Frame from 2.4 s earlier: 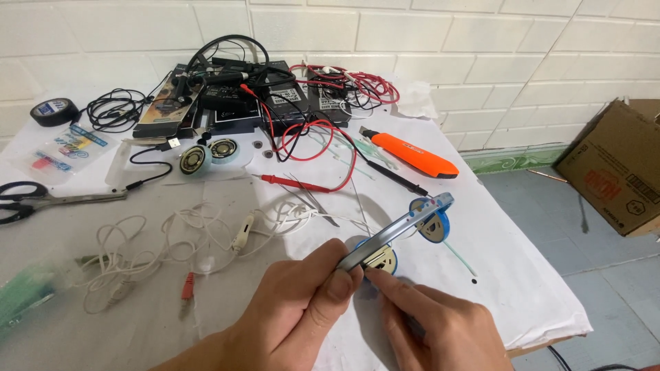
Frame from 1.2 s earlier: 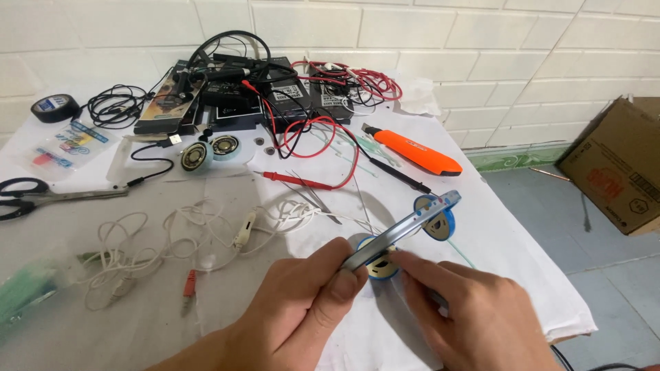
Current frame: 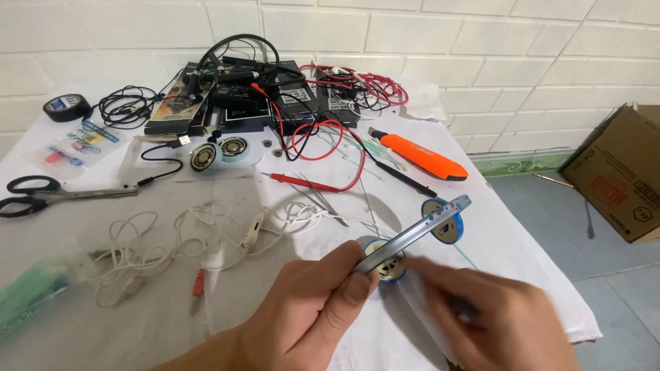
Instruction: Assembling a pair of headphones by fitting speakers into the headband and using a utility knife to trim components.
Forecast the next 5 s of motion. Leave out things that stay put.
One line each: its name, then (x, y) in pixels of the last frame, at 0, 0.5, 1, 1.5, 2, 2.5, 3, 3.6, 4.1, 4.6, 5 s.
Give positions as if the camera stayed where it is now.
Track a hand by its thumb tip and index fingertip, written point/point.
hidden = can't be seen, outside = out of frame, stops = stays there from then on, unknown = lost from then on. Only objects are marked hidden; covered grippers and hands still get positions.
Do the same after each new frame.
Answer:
light blue toothbrush with black bristles: (459, 305) (460, 288) (450, 270) (428, 265) (454, 287) (450, 322) (447, 292) (453, 318) (453, 339) (458, 316) (463, 336)
left hand: (367, 278)/(356, 298) (370, 278)/(357, 301) (370, 279)/(352, 303) (370, 279)/(352, 304) (370, 281)/(353, 304) (365, 277)/(343, 303) (368, 276)/(343, 302) (367, 276)/(342, 301) (368, 277)/(351, 301) stops
right hand: (424, 293)/(407, 264) (438, 276)/(418, 249) (423, 260)/(411, 240) (409, 265)/(393, 236) (427, 276)/(419, 249) (416, 305)/(393, 270) (421, 275)/(404, 252) (421, 294)/(400, 264) (427, 305)/(402, 276) (424, 290)/(406, 263) (431, 301)/(406, 272)

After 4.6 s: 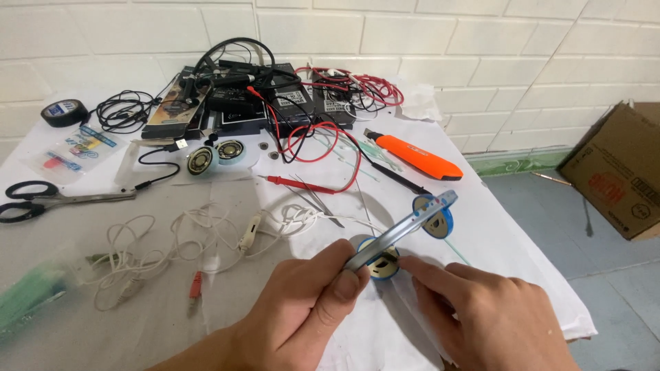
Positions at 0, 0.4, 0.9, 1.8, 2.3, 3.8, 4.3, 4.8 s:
light blue toothbrush with black bristles: (454, 314) (458, 334) hidden hidden hidden hidden hidden (461, 308)
right hand: (420, 289)/(402, 262) (426, 299)/(402, 271) (417, 283)/(402, 261) (406, 279)/(387, 254) (422, 269)/(403, 251) (410, 274)/(398, 254) (394, 280)/(385, 270) (428, 305)/(404, 283)

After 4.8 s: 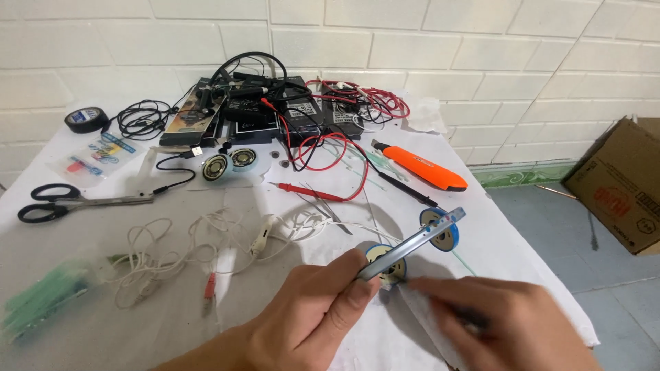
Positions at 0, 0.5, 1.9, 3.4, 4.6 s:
blue headphones: (410, 244) (409, 237) (399, 220) (390, 223) (391, 223)
light blue toothbrush with black bristles: (466, 316) (496, 314) (435, 266) (430, 287) hidden
left hand: (371, 285)/(352, 303) (369, 279)/(360, 297) (353, 261)/(343, 290) (343, 268)/(352, 291) (346, 269)/(345, 296)
right hand: (433, 313)/(411, 291) (474, 317)/(467, 263) (415, 267)/(411, 244) (415, 293)/(399, 251) (422, 285)/(390, 261)

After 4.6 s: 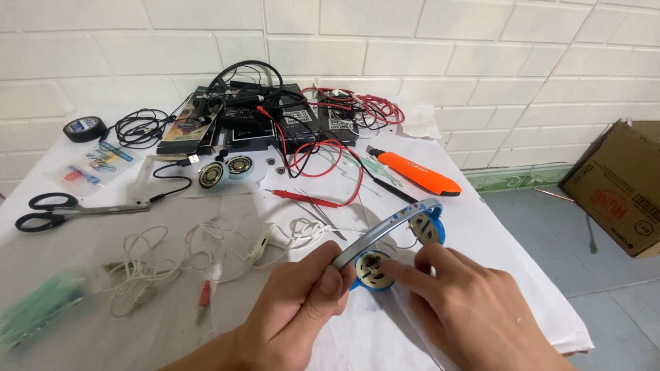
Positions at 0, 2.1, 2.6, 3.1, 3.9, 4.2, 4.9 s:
blue headphones: (388, 228) (350, 219) (350, 219) (350, 219) (346, 166) (359, 141) (383, 141)
round speaker with pale blue pad: (239, 167) (239, 167) (259, 165) (293, 107) (516, 198) (429, 122) (342, 156)
right hand: (415, 289)/(383, 265) (323, 193)/(352, 191) (241, 180)/(233, 158) (304, 120)/(304, 117) (593, 202)/(506, 192) (475, 108)/(421, 119) (357, 169)/(334, 129)

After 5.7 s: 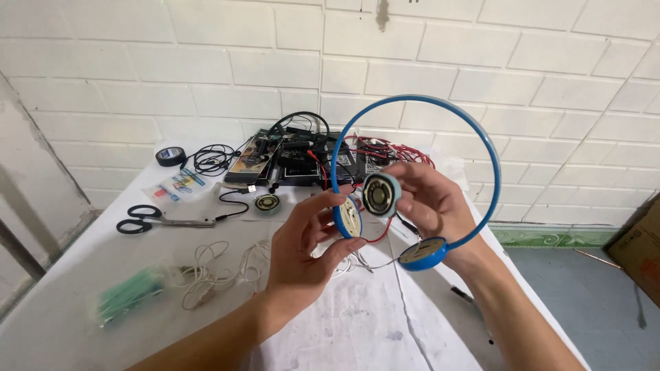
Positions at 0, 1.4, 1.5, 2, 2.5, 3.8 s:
blue headphones: (415, 182) (415, 196) (415, 197) (426, 207) (425, 215) (427, 232)
round speaker with pale blue pad: (381, 195) (366, 221) (367, 222) (375, 225) (374, 231) (379, 253)
left hand: (361, 242)/(341, 201) (370, 252)/(345, 201) (370, 254)/(345, 202) (374, 259)/(343, 200) (374, 262)/(346, 202) (379, 282)/(355, 210)
right hand: (397, 201)/(385, 174) (369, 238)/(370, 211) (369, 240)/(368, 213) (381, 233)/(373, 211) (376, 231)/(377, 222) (379, 255)/(384, 241)

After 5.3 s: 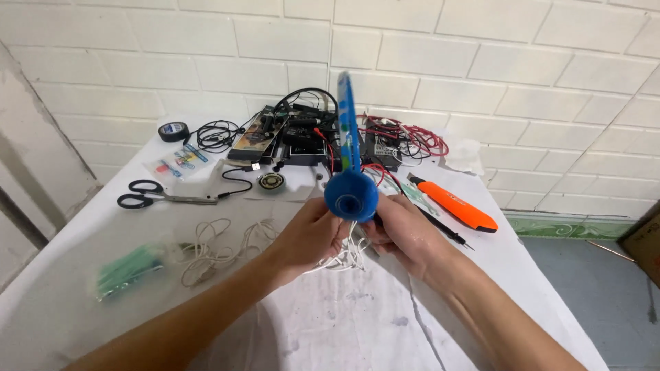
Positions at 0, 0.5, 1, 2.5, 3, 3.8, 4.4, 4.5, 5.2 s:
blue headphones: (349, 165) (327, 171) (274, 243) (290, 294) (290, 314) (393, 188) (408, 155) (413, 158) (400, 177)
round speaker with pale blue pad: hidden (357, 218) (353, 215) (346, 267) (337, 300) (336, 229) (346, 227) (348, 226) (358, 224)
left hand: (346, 197)/(336, 239) (354, 197)/(344, 235) (344, 204)/(361, 225) (351, 277)/(327, 252) (346, 337)/(315, 268) (338, 182)/(369, 188) (355, 127)/(351, 188) (358, 122)/(368, 193) (330, 159)/(377, 223)
right hand: (355, 195)/(367, 230) (350, 184)/(367, 238) (351, 226)/(371, 236) (332, 284)/(360, 257) (346, 294)/(360, 277) (345, 206)/(347, 267) (431, 162)/(388, 203) (427, 165)/(392, 206) (426, 186)/(377, 200)

